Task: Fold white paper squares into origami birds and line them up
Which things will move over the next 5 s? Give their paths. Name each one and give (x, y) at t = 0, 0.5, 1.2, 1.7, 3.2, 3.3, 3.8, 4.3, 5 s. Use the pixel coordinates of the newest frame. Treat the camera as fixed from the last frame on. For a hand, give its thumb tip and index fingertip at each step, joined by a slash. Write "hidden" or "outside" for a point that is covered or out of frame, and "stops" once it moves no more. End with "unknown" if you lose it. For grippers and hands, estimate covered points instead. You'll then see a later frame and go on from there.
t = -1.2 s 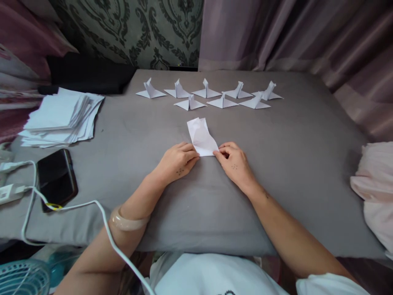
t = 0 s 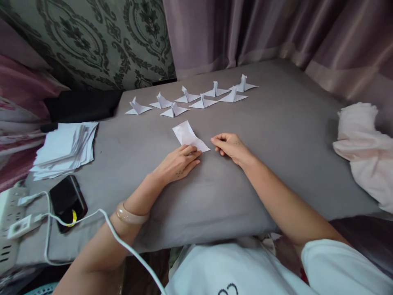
white origami paper: (189, 138) (189, 137) (178, 132) (185, 143) (186, 141) stops
left hand: (199, 162)/(204, 153) (205, 164)/(209, 152) (176, 153)/(179, 157) (182, 160)/(190, 159) (191, 152)/(188, 160) (190, 152)/(189, 156) stops
right hand: (211, 139)/(213, 142) (208, 145)/(203, 142) (203, 143)/(197, 146) (211, 153)/(204, 153) (210, 152)/(208, 155) (210, 152)/(208, 155) (215, 153)/(210, 154) (217, 154)/(211, 154) (208, 149)/(203, 152)

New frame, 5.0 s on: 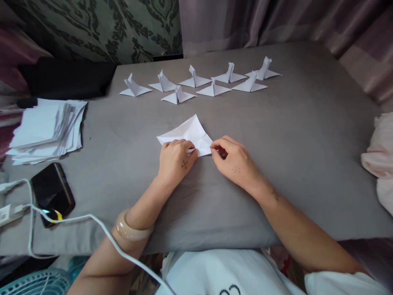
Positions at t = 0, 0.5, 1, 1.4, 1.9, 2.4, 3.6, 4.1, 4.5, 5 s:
white origami paper: (191, 135) (191, 135) (192, 138) (193, 139) (198, 138) (200, 138) (198, 129) (188, 139) (189, 135) (192, 134)
left hand: (194, 150)/(194, 152) (195, 150)/(190, 153) (183, 153)/(183, 151) (191, 148)/(177, 135) (195, 160)/(201, 159) (192, 162)/(208, 156) (183, 147)/(189, 138) (188, 158)/(191, 161) (192, 155)/(191, 158) (197, 149)/(191, 154)
right hand: (216, 149)/(211, 152) (209, 155)/(201, 155) (210, 157)/(198, 156) (210, 159)/(196, 159) (209, 158)/(204, 161) (217, 153)/(221, 159) (215, 148)/(212, 142) (216, 153)/(210, 155) (216, 153)/(215, 155) (216, 151)/(217, 154)

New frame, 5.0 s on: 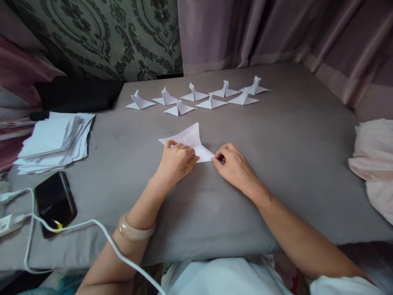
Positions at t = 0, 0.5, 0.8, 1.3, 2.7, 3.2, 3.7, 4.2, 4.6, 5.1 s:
left hand: (197, 157)/(192, 161) (197, 156)/(192, 161) (197, 155)/(192, 161) (175, 159)/(182, 158) (188, 157)/(191, 157) (191, 166)/(198, 163) (194, 164)/(196, 165) (196, 160)/(194, 165) (197, 161)/(193, 164) (187, 163)/(186, 160)
right hand: (215, 159)/(216, 161) (222, 156)/(216, 154) (212, 163)/(201, 164) (212, 165)/(196, 164) (213, 169)/(194, 163) (211, 167)/(198, 165) (210, 157)/(215, 154) (215, 157)/(217, 153) stops

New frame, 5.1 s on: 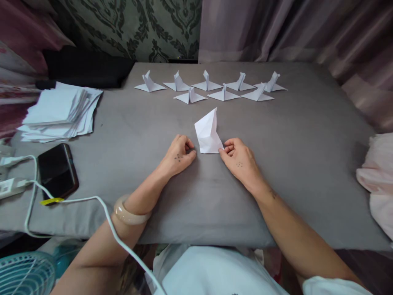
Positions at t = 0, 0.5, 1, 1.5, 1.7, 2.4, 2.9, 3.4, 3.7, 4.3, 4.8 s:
white origami paper: (208, 134) (205, 151) (210, 164) (183, 135) (182, 138) (198, 134) (198, 134) (201, 143) (200, 145) (199, 152) (200, 151)
left hand: (193, 152)/(192, 149) (195, 156)/(209, 137) (204, 153)/(207, 150) (167, 124)/(168, 126) (169, 127)/(167, 130) (190, 138)/(187, 132) (190, 138)/(188, 136) (194, 146)/(193, 145) (192, 149)/(192, 151) (196, 149)/(194, 149) (199, 148)/(197, 147)
right hand: (221, 150)/(224, 146) (221, 148)/(217, 145) (210, 127)/(208, 126) (199, 141)/(206, 138) (190, 148)/(200, 139) (213, 138)/(211, 133) (212, 136)/(212, 135) (210, 144)/(204, 142) (211, 147)/(203, 146) (213, 151)/(205, 152) (208, 148)/(204, 149)

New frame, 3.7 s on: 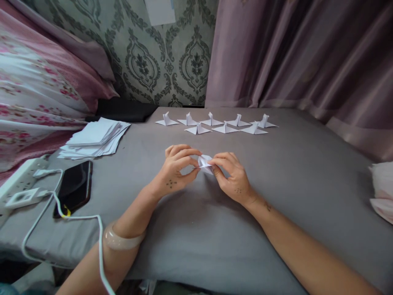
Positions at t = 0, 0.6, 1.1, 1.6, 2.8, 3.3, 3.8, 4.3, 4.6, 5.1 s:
white origami paper: (205, 164) (204, 170) (204, 169) (204, 157) (205, 161) (205, 164) (204, 172) (210, 167) (204, 158) (200, 166)
left hand: (198, 167)/(198, 168) (201, 167)/(200, 167) (204, 166)/(202, 166) (204, 163)/(203, 160) (203, 162)/(201, 165) (205, 164)/(203, 163) (205, 164)/(202, 166) (209, 171)/(204, 170) (205, 165)/(200, 164) (207, 164)/(202, 166)
right hand: (215, 166)/(208, 164) (216, 169)/(209, 169) (211, 166)/(208, 167) (213, 165)/(211, 163) (211, 163)/(212, 164) (208, 165)/(216, 155) (203, 170)/(203, 169) (220, 152)/(216, 152) (206, 163)/(207, 160) (202, 169)/(202, 172)

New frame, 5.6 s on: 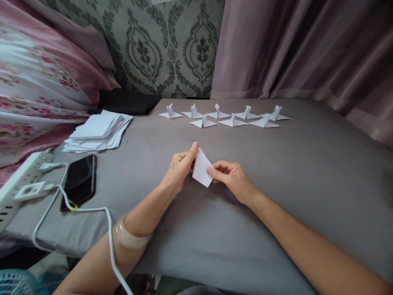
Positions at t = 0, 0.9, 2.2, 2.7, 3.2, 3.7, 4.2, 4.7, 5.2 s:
white origami paper: (203, 168) (212, 158) (214, 165) (213, 165) (214, 161) stops
left hand: (198, 143)/(198, 165) (208, 154)/(207, 166) (201, 163)/(208, 163) (197, 163)/(207, 162) (206, 157)/(205, 160) (208, 155)/(205, 161) (208, 156)/(205, 160) (207, 158)/(206, 157) (210, 166)/(215, 164)
right hand: (206, 170)/(207, 174) (216, 160)/(215, 160) (224, 167)/(219, 164) (221, 166)/(219, 164) (223, 157)/(222, 164) (223, 159)/(224, 162) (222, 159)/(224, 163) (222, 160)/(224, 160) (229, 167)/(217, 164)

